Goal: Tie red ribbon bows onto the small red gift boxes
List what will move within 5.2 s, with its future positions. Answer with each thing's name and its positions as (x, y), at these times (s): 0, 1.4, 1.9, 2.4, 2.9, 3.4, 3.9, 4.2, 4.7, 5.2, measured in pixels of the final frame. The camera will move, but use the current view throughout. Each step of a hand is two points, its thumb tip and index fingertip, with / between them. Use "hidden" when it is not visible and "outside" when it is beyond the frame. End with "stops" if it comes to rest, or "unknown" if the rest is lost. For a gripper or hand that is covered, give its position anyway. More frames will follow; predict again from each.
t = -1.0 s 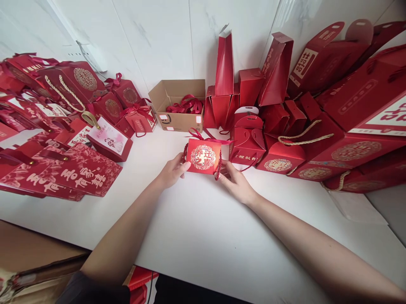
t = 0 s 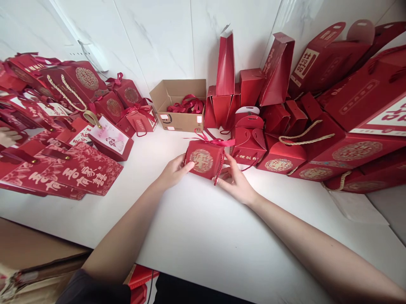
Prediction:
red gift box with gold emblem and tied bow: (204, 159) (181, 144) (180, 144) (180, 142) (180, 143) (182, 143) (182, 143) (182, 143) (202, 154) (204, 161)
left hand: (193, 163)/(196, 158) (170, 148)/(194, 150) (168, 147)/(194, 149) (168, 146)/(193, 149) (167, 145)/(194, 149) (166, 145)/(194, 148) (167, 144)/(194, 148) (167, 144)/(193, 148) (202, 173)/(192, 150) (202, 179)/(198, 154)
right hand: (215, 177)/(223, 152) (216, 176)/(214, 176) (216, 177)/(213, 178) (217, 177)/(213, 178) (217, 177)/(216, 178) (216, 179)/(218, 179) (216, 178)/(218, 179) (216, 178)/(215, 179) (217, 176)/(215, 165) (218, 176)/(216, 166)

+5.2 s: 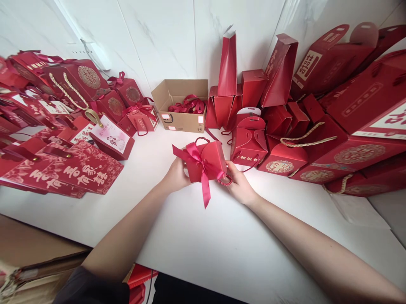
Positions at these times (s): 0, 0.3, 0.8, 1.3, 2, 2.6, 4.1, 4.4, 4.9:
red gift box with gold emblem and tied bow: (205, 161) (181, 139) hidden hidden (126, 104) (128, 102) (129, 95) (133, 99) (133, 96)
left hand: (203, 180)/(199, 155) (184, 163)/(170, 140) unknown
right hand: (219, 177)/(217, 166) (217, 177)/(216, 165) (217, 177)/(215, 167) (216, 176)/(214, 168) (215, 177)/(213, 169) (215, 177)/(212, 171) (215, 177)/(211, 173) stops

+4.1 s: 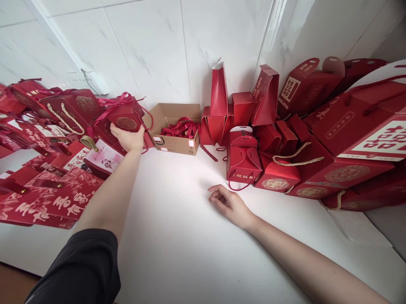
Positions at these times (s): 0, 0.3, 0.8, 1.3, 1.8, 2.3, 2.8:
left hand: (143, 127)/(114, 123) (146, 130)/(119, 125) (141, 135)/(121, 121) (184, 139)/(183, 137) (181, 136)/(180, 130) (145, 130)/(141, 123) (160, 139)/(156, 130)

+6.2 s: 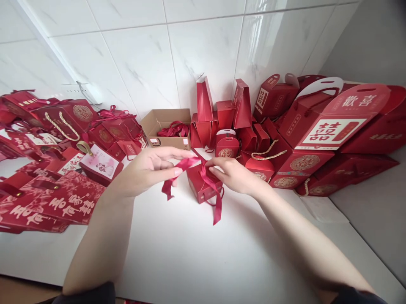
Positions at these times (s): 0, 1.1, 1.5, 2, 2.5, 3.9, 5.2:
small red gift box with flap top and cord handles: (204, 182) (198, 200) stops
red satin ribbon: (192, 163) (210, 190) (207, 189) (208, 185) (210, 192) (211, 191) (215, 187)
left hand: (185, 169)/(194, 155) (207, 183)/(199, 195) (199, 192)/(190, 201) (204, 188)/(206, 189) (204, 196)/(202, 195) (209, 194)/(208, 194) (218, 182)/(223, 183)
right hand: (211, 167)/(205, 168) (205, 183)/(204, 191) (212, 190)/(214, 199) (206, 181)/(215, 190) (206, 191)/(216, 197) (208, 189)/(223, 197) (215, 178)/(224, 191)

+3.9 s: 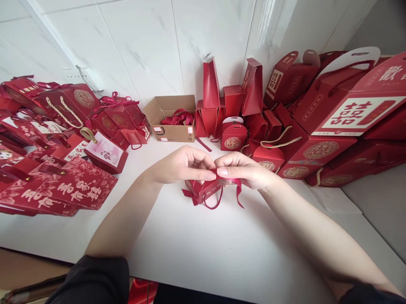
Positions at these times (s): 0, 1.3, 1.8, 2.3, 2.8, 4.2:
red satin ribbon: (219, 177) (222, 173) (219, 169) (223, 180) (230, 167) (231, 165)
left hand: (216, 179)/(215, 179) (227, 167)/(231, 169) (220, 183)/(217, 180) (207, 175)/(207, 176) (228, 180)/(226, 174) (184, 168)/(179, 175)
right hand: (216, 174)/(231, 183) (223, 164)/(232, 177) (226, 164)/(235, 172) (261, 161)/(265, 168) (241, 168)/(265, 174) unknown

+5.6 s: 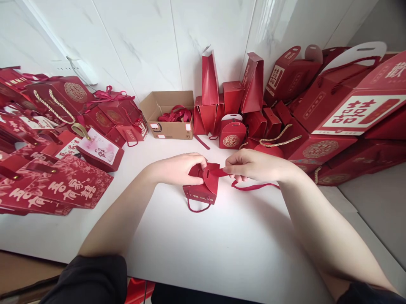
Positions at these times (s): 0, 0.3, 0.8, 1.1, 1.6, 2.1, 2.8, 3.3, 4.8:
small red gift box with flap top and cord handles: (201, 184) (201, 184) (202, 184) (201, 184) (201, 184) (201, 184) (203, 182) (206, 185) (209, 185)
red satin ribbon: (249, 187) (248, 187) (250, 187) (250, 187) (251, 187) (250, 187) (246, 184) (221, 180) (240, 184)
left hand: (203, 180)/(205, 173) (208, 174)/(211, 172) (202, 174)/(211, 172) (206, 174)/(214, 173) (208, 171)/(212, 172) (209, 167)/(209, 172) (203, 177)/(190, 167) (191, 165)/(198, 156) (206, 163)/(197, 171)
right hand: (225, 171)/(240, 179) (220, 173)/(232, 182) (222, 173)/(233, 181) (221, 172)/(232, 184) (221, 174)/(232, 186) (216, 171)/(227, 182) (215, 161)/(218, 163) (205, 170)/(212, 177) (218, 163)/(220, 168)

